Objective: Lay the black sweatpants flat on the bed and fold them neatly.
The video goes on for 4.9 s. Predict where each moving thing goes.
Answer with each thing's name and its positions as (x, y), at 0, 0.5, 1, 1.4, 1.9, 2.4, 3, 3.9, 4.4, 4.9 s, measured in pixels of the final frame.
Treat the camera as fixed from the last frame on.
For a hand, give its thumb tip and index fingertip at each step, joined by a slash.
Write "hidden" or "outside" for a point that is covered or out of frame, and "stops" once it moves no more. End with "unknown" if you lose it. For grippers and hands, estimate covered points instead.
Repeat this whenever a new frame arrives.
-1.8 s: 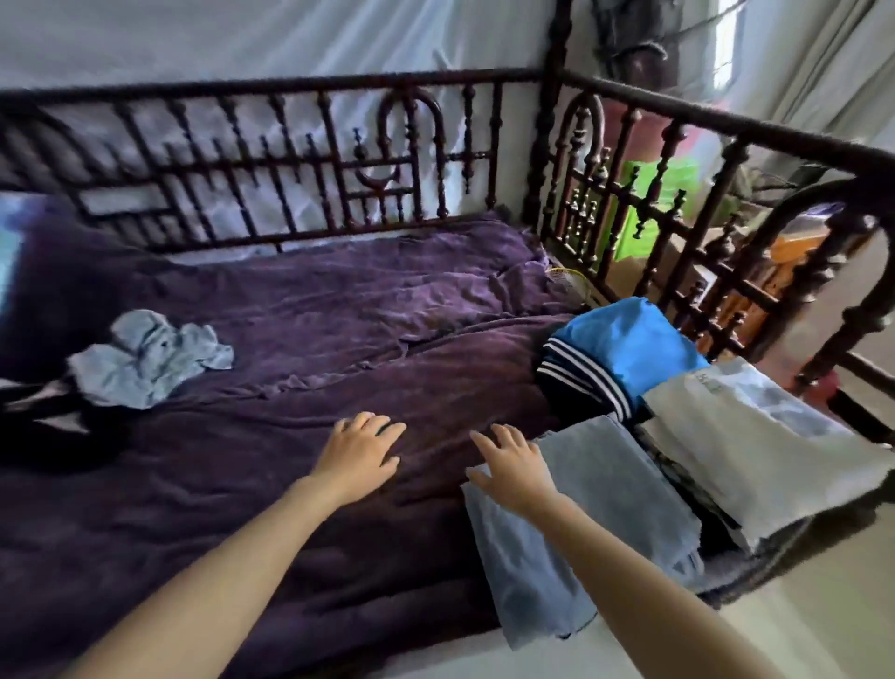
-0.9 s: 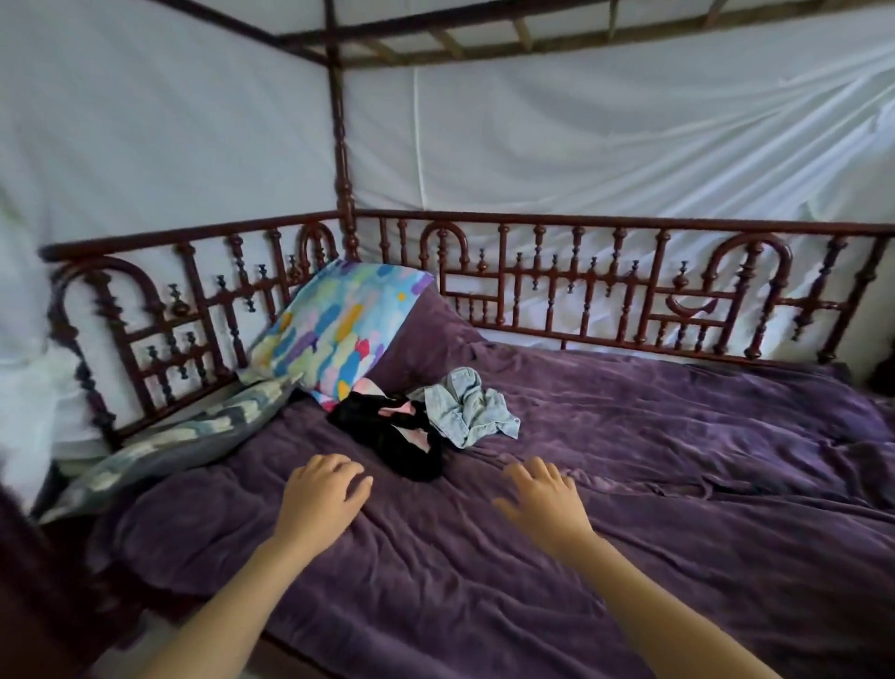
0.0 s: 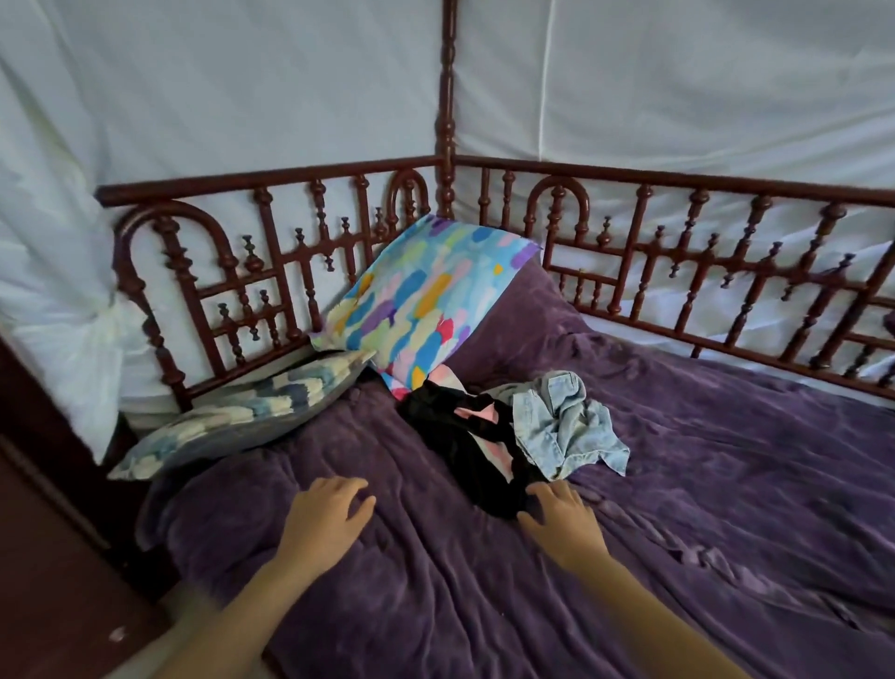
black sweatpants with pink and white side stripes: (468, 441) (468, 441) (468, 441) (464, 440) (459, 426) (453, 424) (525, 526) (497, 524) (507, 461) (704, 306)
left hand: (375, 488)/(370, 470) (394, 433)/(394, 425) (395, 433)/(397, 430) (407, 446)/(408, 445) (433, 463)/(437, 455) (484, 439)/(490, 407) (574, 412)/(592, 372) (483, 391)/(490, 381) (441, 346)/(440, 333) (549, 136)/(540, 108)
right hand: (517, 508)/(525, 483) (494, 478)/(511, 469) (497, 478)/(527, 473) (507, 489)/(517, 488) (493, 493)/(494, 491) (515, 423)/(505, 411) (588, 403)/(572, 388) (574, 613)/(604, 573) (683, 500)/(678, 482) outside

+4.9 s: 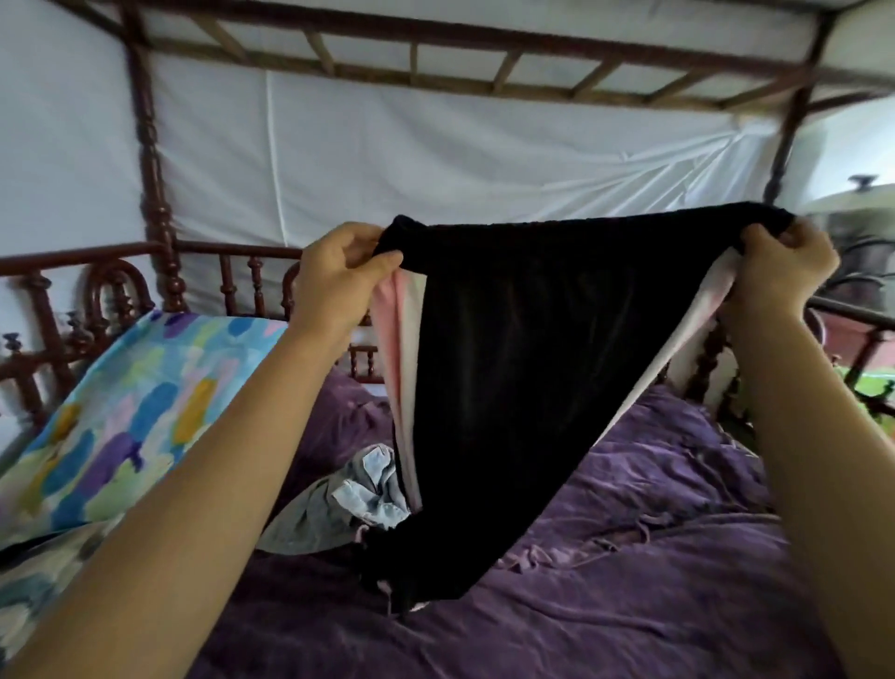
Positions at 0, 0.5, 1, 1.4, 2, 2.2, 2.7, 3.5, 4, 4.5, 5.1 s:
black sweatpants with pink and white side stripes: (524, 371) (490, 495) (412, 608) (332, 670) outside outside outside outside outside outside outside
left hand: (393, 256)/(391, 236) (344, 318)/(349, 296) (261, 522)/(271, 496) outside outside outside outside/(229, 670) outside/(368, 668) (348, 629)/(349, 633) (342, 576)/(353, 575) outside
right hand: (736, 232)/(758, 229) (644, 328)/(643, 320) (519, 482)/(516, 475) (394, 517)/(396, 506) (109, 611)/(132, 557) (272, 664)/(296, 628) outside (479, 671)/(467, 657) (488, 643)/(498, 655) outside/(540, 675) outside/(429, 667)

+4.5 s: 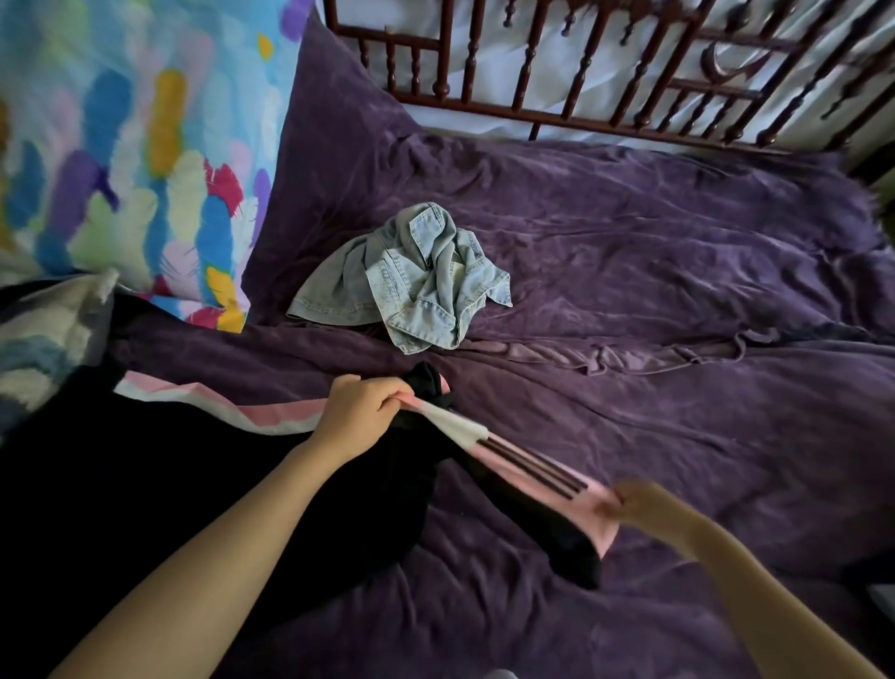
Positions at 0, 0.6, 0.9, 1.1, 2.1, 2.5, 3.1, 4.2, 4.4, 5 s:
black sweatpants with pink and white side stripes: (266, 490) (269, 498) (271, 486) (253, 491) (312, 498) (312, 498) (354, 500) (335, 504) (334, 516) (292, 542)
left hand: (395, 392)/(408, 391) (396, 557)/(388, 514) (397, 536)/(418, 540) (381, 560)/(410, 563) (329, 640)/(323, 575) (410, 636)/(416, 582) (445, 595)/(453, 569) (205, 636)/(202, 597) (135, 652)/(153, 625) outside/(12, 673)
right hand: (598, 514)/(619, 517) (470, 474)/(482, 456) (461, 514)/(464, 468) (444, 541)/(429, 508) (628, 620)/(642, 594) (666, 594)/(689, 579) (711, 558)/(714, 567) (518, 663)/(496, 604) (515, 645)/(498, 619) outside/(483, 634)

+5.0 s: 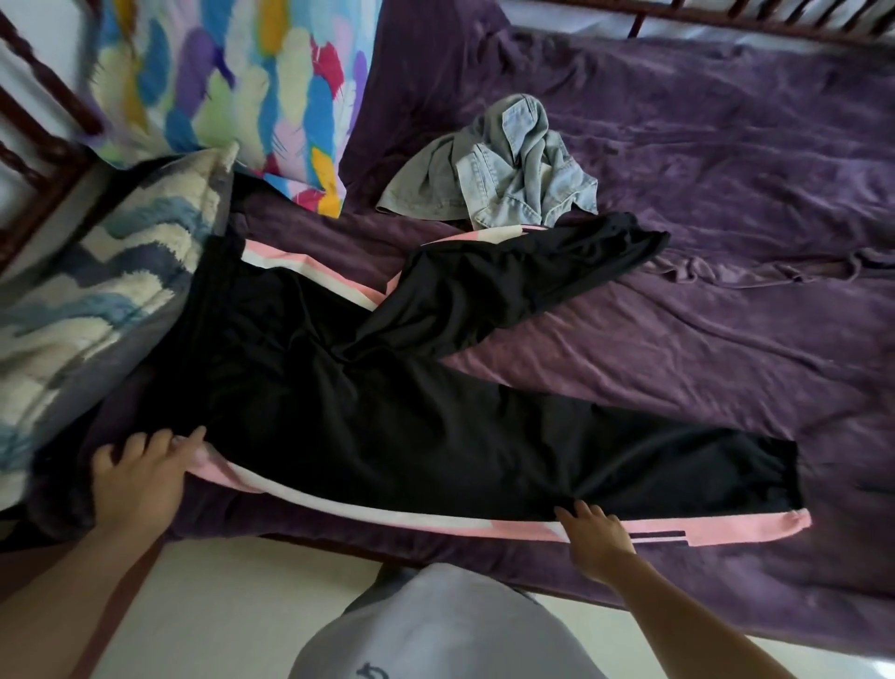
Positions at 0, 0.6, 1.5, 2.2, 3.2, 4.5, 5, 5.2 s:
black sweatpants with pink and white side stripes: (392, 392) (394, 386) (359, 365) (386, 389) (398, 413) (417, 419) stops
left hand: (182, 467)/(185, 451) (268, 434)/(270, 401) (196, 233)/(202, 225) (403, 310)/(399, 279) (470, 309)/(466, 315) (430, 357)/(414, 326) (281, 307)/(274, 273) (256, 276)/(260, 238)
right hand: (573, 537)/(553, 497) (554, 430)/(547, 403) (508, 327)/(511, 306) (573, 290)/(576, 280) (649, 298)/(656, 292) (652, 313)/(660, 290) (525, 295)/(525, 266) (519, 286)/(519, 255)

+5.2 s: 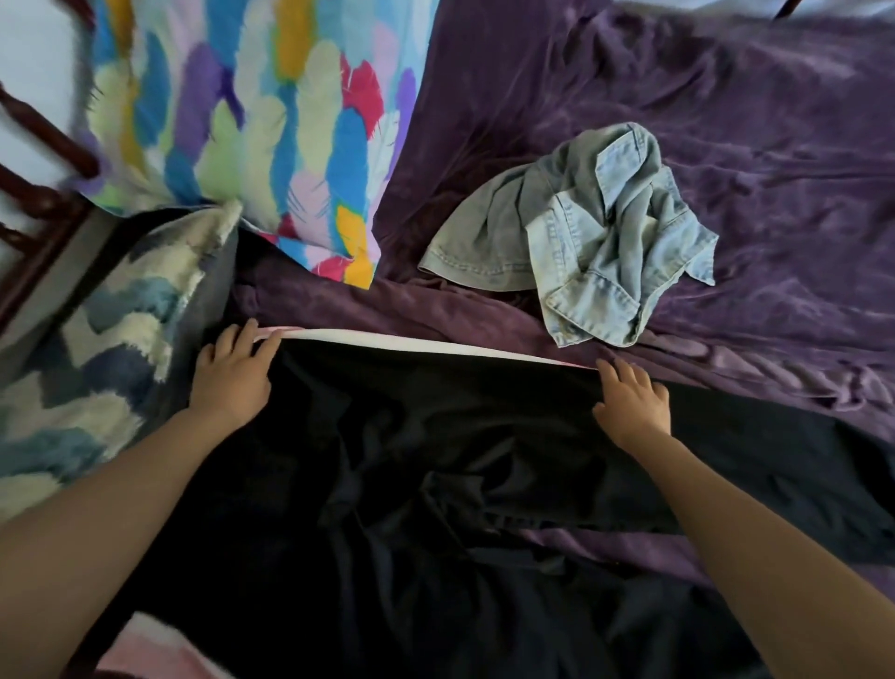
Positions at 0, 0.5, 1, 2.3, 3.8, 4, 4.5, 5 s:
black sweatpants with pink and white side stripes: (447, 511) (443, 507) (477, 565) (474, 550) (478, 579) (479, 579) (485, 585) (514, 616)
left hand: (262, 375)/(270, 323) (196, 319)/(208, 312) (62, 599)/(91, 560) outside/(470, 652) outside outside outside outside
right hand: (599, 401)/(603, 352) (697, 419)/(695, 398) outside outside outside outside outside outside

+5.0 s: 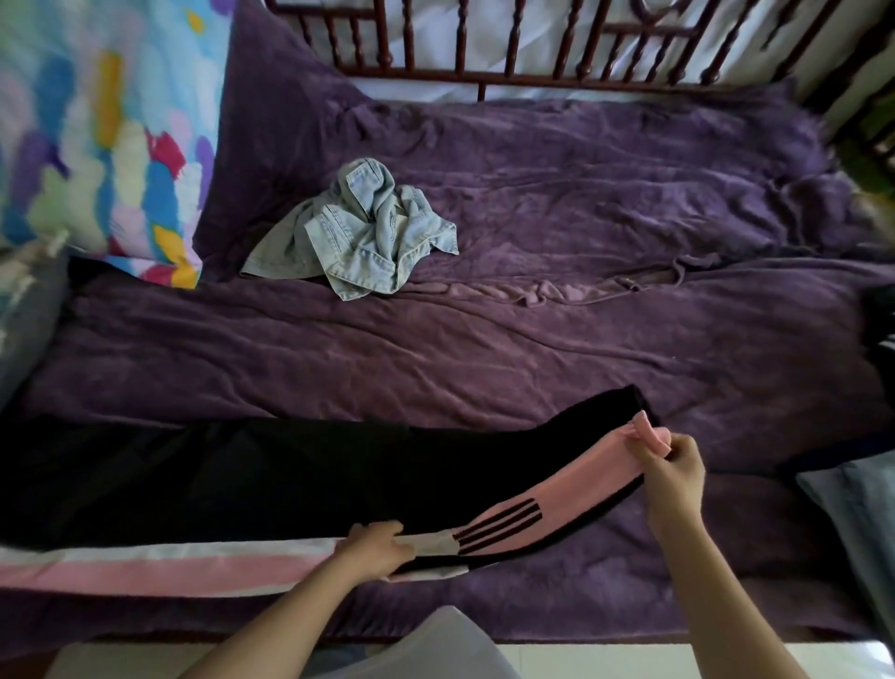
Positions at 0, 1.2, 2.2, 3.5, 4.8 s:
black sweatpants with pink and white side stripes: (336, 497) (252, 491) (116, 506) (115, 490) (794, 595)
left hand: (412, 542)/(407, 538) (319, 530)/(314, 492) (122, 414)/(197, 432) outside/(41, 557) (665, 500)/(711, 504)
right hand: (627, 440)/(647, 444) (465, 538)/(485, 524) (177, 464)/(182, 423) (181, 635)/(171, 562) outside

